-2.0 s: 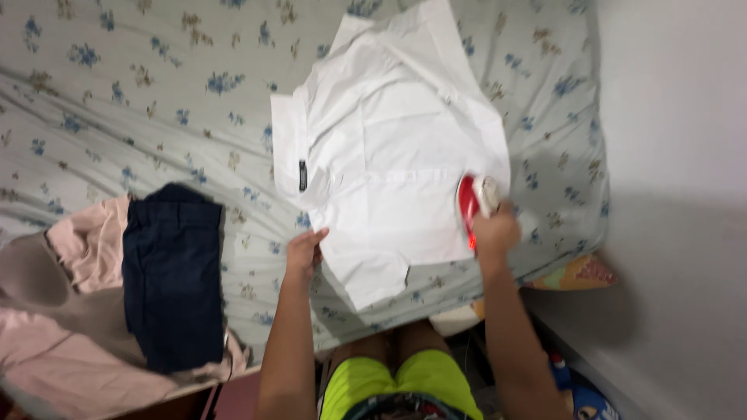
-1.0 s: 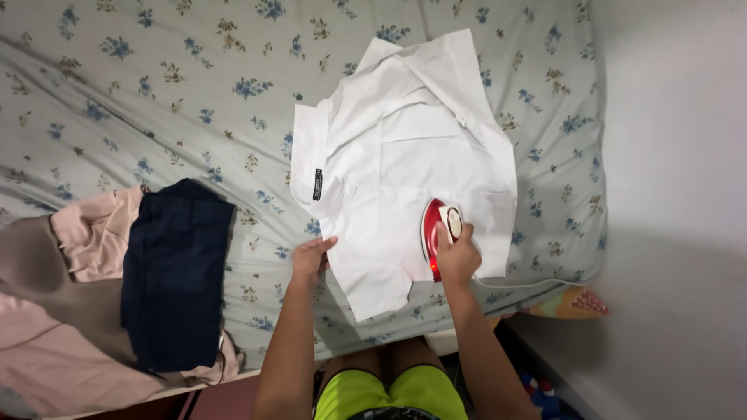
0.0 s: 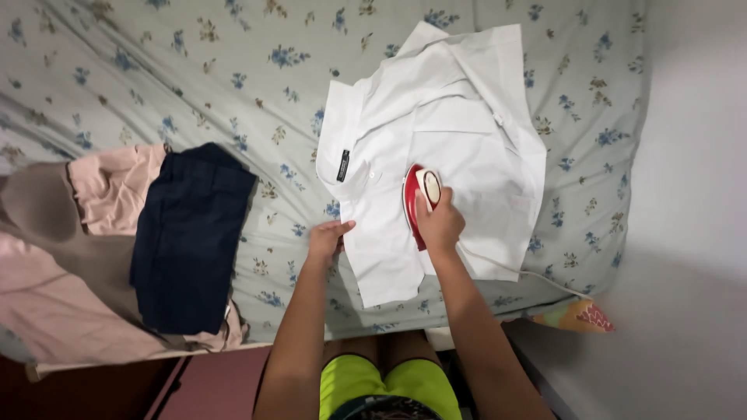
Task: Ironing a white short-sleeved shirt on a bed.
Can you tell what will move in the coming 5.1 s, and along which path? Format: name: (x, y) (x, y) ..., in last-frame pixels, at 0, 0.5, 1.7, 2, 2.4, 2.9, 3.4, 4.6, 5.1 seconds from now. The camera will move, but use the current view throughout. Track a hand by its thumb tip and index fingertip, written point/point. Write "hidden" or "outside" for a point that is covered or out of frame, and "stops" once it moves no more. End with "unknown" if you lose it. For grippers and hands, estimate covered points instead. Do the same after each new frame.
red and white clothes iron: (421, 201) (398, 201) (530, 257) (529, 262) (551, 275) (655, 263) (652, 256) (649, 257) (645, 271)
left hand: (354, 225)/(351, 227) (354, 224)/(352, 226) (354, 228)/(347, 231) (351, 229)/(344, 227) (348, 229)/(347, 230) (344, 234)/(345, 236) (346, 236)/(345, 237) stops
right hand: (419, 199)/(440, 198) (389, 210)/(408, 201) (533, 248)/(549, 260) (528, 250)/(548, 261) (555, 270)/(575, 268) (642, 277)/(651, 278) (639, 267)/(639, 270) (645, 271)/(640, 272) (641, 287)/(633, 285)

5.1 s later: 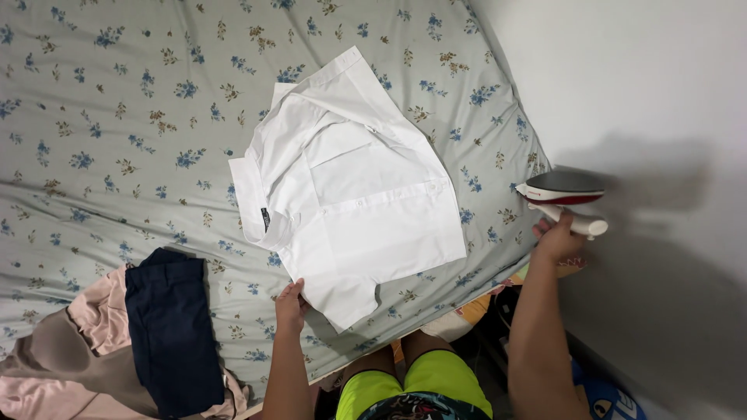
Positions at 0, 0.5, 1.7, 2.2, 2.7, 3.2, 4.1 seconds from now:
red and white clothes iron: (563, 197) (570, 206) (567, 195) (570, 188) (557, 166) stops
white short-sleeved shirt: (350, 190) (350, 190) (350, 190) (350, 190) (350, 190) (350, 190) (350, 207)
left hand: (300, 278)/(302, 281) (300, 280)/(303, 281) (299, 281)/(303, 282) (298, 282)/(302, 283) (298, 283)/(302, 284) (298, 280)/(302, 281) (285, 296)/(289, 304)
right hand: (567, 213)/(564, 214) (567, 221)/(573, 218) (563, 209)/(587, 209) (580, 198)/(588, 195) (560, 180)/(567, 179) (551, 200)/(568, 199) (444, 261)/(456, 252)

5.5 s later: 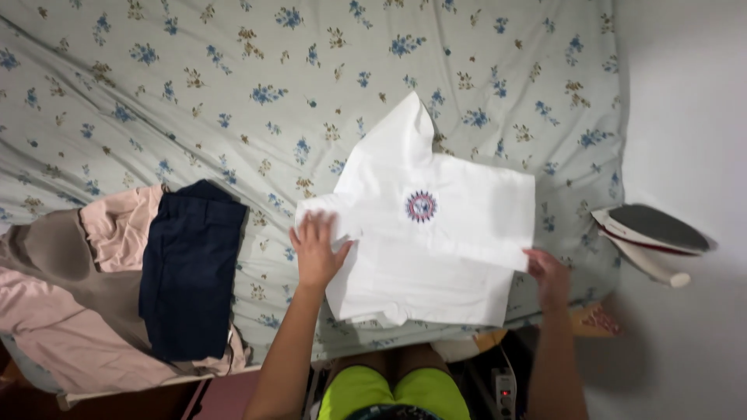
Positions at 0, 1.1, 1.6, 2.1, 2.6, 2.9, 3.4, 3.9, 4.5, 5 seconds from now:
white short-sleeved shirt: (420, 231) (429, 233) (420, 240) (432, 242) (434, 235) (435, 233) (435, 237) (427, 239) (431, 236) (426, 232)
left hand: (349, 243)/(331, 215) (370, 323)/(352, 311) (366, 374)/(368, 374) (447, 222)/(456, 203) (441, 162)/(439, 154) (457, 165)/(460, 156) (428, 216)/(429, 190) (360, 164)/(352, 175) (431, 290)/(443, 281) (472, 238)/(491, 217)
right hand: (538, 258)/(529, 251) (514, 259)/(517, 252) (511, 266)/(515, 259) (532, 210)/(550, 188) (531, 181)/(540, 182) (535, 181)/(542, 177) (509, 205)/(520, 186) (523, 206)/(535, 188) (489, 270)/(499, 252) (537, 194)/(536, 189)

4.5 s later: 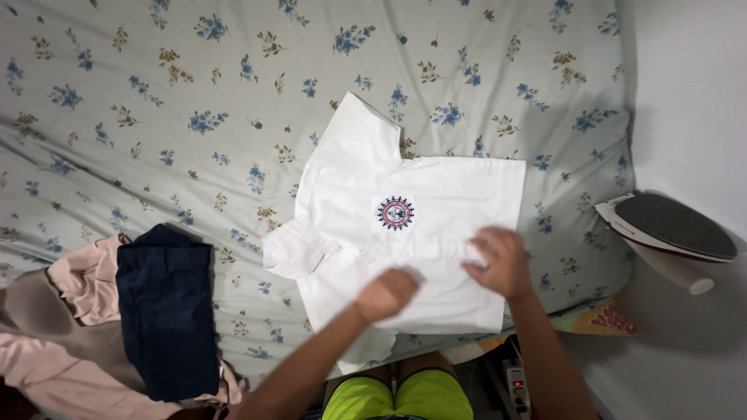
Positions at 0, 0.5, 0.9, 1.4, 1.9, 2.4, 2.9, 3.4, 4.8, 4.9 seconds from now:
left hand: (407, 290)/(418, 279) (441, 232)/(457, 208) (432, 214)/(435, 197) (366, 248)/(357, 234) (312, 266)/(277, 258) (307, 269)/(312, 254) (314, 195)/(303, 180) (305, 173)/(296, 178) (399, 195)/(372, 167) (390, 193)/(357, 171)
right hand: (462, 263)/(470, 243) (497, 185)/(496, 179) (502, 195)/(501, 188) (488, 247)/(484, 246) (490, 254)/(483, 249) (500, 247)/(492, 242) (444, 205)/(446, 189) (408, 190)/(417, 159) (435, 173)/(446, 148) (453, 169)/(468, 144)

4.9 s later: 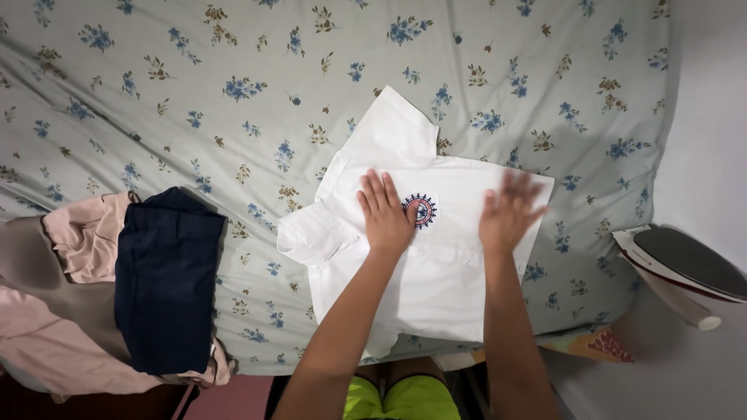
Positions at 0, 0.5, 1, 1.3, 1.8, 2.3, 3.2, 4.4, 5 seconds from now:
left hand: (418, 203)/(390, 176) (446, 190)/(440, 157) (356, 258)/(362, 253) (371, 244)/(385, 248) (347, 250)/(345, 238) (344, 243)/(334, 239) (373, 268)/(365, 275) (424, 205)/(418, 178) (399, 180)/(341, 167)
right hand: (483, 191)/(502, 169) (495, 196)/(520, 175) (497, 195)/(523, 175) (488, 211)/(511, 187) (476, 225)/(496, 200) (476, 225)/(495, 201) (477, 228)/(496, 204) (441, 195)/(452, 171) (584, 275)/(599, 285)

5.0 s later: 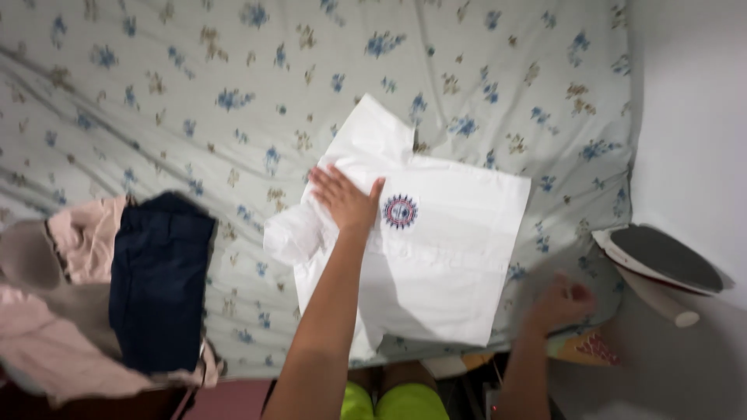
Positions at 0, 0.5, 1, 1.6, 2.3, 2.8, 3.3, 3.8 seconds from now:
red and white clothes iron: (657, 266) (660, 246) (437, 221) (322, 186) (324, 188) (321, 182) (311, 177) (304, 175)
left hand: (381, 181)/(325, 169) (313, 181)/(307, 169) (311, 192)/(305, 190) (318, 203)/(309, 199) (313, 206)/(309, 208) stops
right hand: (562, 271)/(578, 280) (665, 263)/(674, 265) (425, 214)/(448, 197) (307, 188)/(325, 169) (306, 183)/(324, 168) (304, 182)/(323, 165) (289, 180)/(312, 162) (286, 179)/(306, 162)

